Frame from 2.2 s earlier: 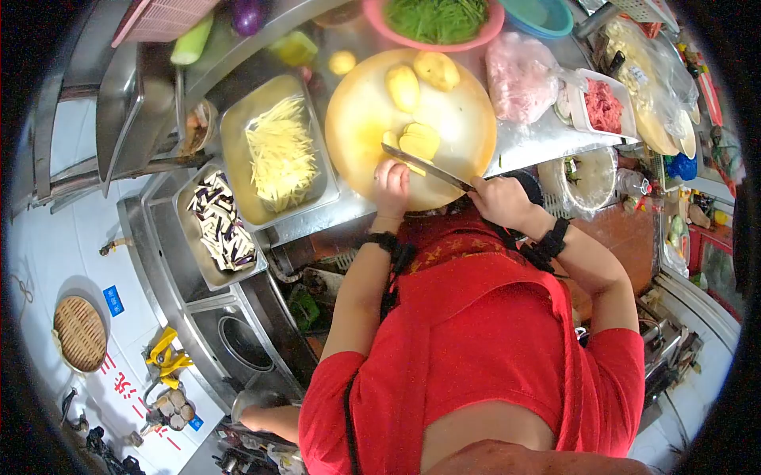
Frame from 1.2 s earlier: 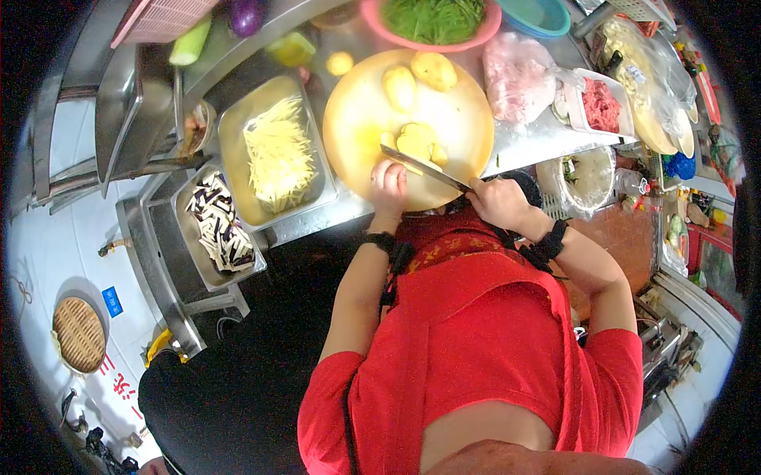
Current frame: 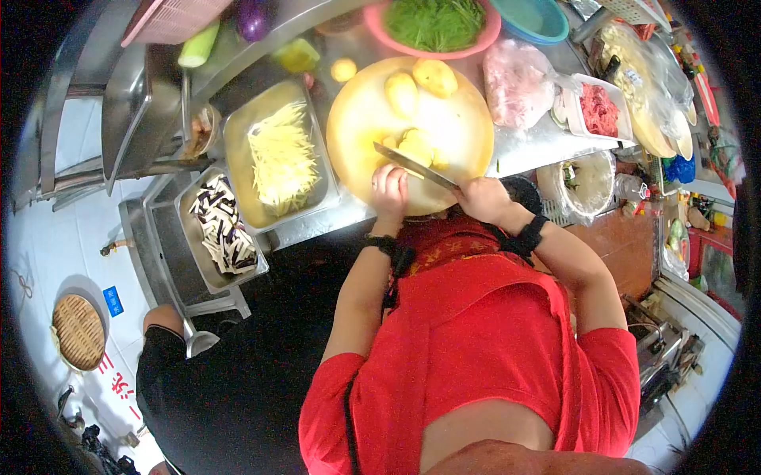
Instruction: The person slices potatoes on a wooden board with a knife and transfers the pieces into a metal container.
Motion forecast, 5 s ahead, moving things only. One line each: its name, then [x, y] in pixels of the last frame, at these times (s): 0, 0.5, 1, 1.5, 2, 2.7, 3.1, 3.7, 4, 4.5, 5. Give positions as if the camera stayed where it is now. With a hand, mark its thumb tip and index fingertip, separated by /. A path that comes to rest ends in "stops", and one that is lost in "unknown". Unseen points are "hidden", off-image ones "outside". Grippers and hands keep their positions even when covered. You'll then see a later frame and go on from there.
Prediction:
steel cleaver knife: [417, 166] [444, 157] [450, 173] [448, 209] [484, 149] [483, 149] [483, 144] [454, 129] [464, 134] [463, 130] [441, 150]
sliced peeled potato: [402, 163] [414, 163] [424, 158] [416, 153] [414, 156] [429, 154] [419, 154] [417, 150] [419, 156] [421, 156] [415, 161]
left hand: [405, 174]/[400, 170] [404, 172]/[395, 162] [428, 176]/[424, 162] [409, 180]/[412, 168] [386, 145]/[387, 138] [428, 155]/[432, 144] [416, 151]/[409, 146] [429, 173]/[419, 148] [421, 155]/[406, 139] [422, 133]/[413, 129] [403, 162]/[394, 153]
right hand: [455, 195]/[462, 191] [481, 191]/[487, 178] [481, 199]/[481, 180] [498, 225]/[494, 208] [515, 192]/[520, 187] [513, 193]/[517, 188] [512, 187]/[519, 183] [492, 164]/[495, 157] [501, 169]/[504, 164] [495, 170]/[500, 166] [483, 179]/[485, 172]

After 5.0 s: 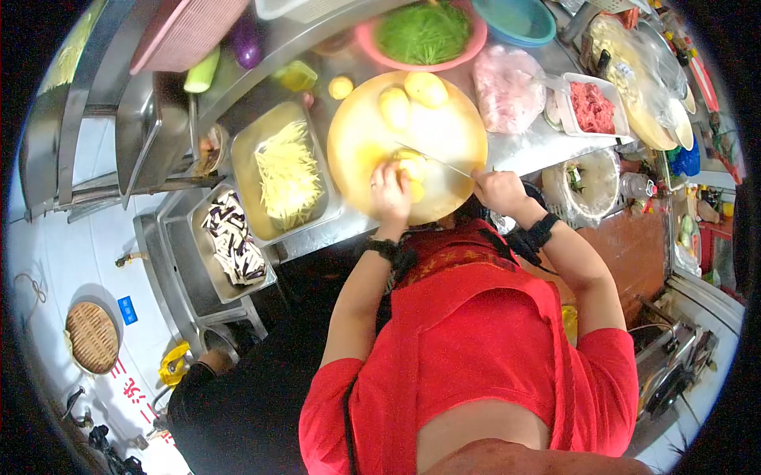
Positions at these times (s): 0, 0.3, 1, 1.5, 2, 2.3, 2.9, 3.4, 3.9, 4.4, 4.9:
steel cleaver knife: [435, 160] [437, 152] [429, 158] [428, 160] [424, 168] stops
left hand: [399, 173]/[391, 166] [404, 167]/[399, 154] [413, 178]/[411, 169] [413, 177]/[410, 169] [416, 184]/[414, 177] [417, 185]/[414, 178] [414, 182]/[411, 175] [416, 186]/[412, 178] [415, 184]/[411, 179] [416, 186]/[413, 180] [414, 191]/[412, 186]
right hand: [477, 185]/[479, 179] [477, 180]/[480, 173] [474, 184]/[477, 178] [474, 186]/[475, 179] [467, 195]/[472, 191] stops

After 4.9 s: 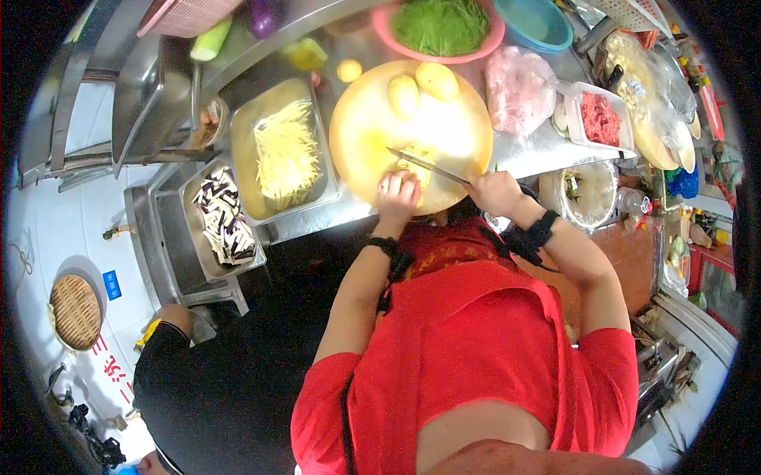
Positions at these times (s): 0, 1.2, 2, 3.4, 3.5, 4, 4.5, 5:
steel cleaver knife: [428, 165] [423, 166] [424, 168] [419, 172] [420, 173] [419, 174] stops
right hand: [466, 187]/[477, 185] [460, 186]/[471, 181] [461, 190]/[474, 190] [458, 198]/[469, 194] [457, 196]/[467, 192] [458, 196]/[467, 193] [453, 198]/[465, 195] [455, 202]/[464, 197]

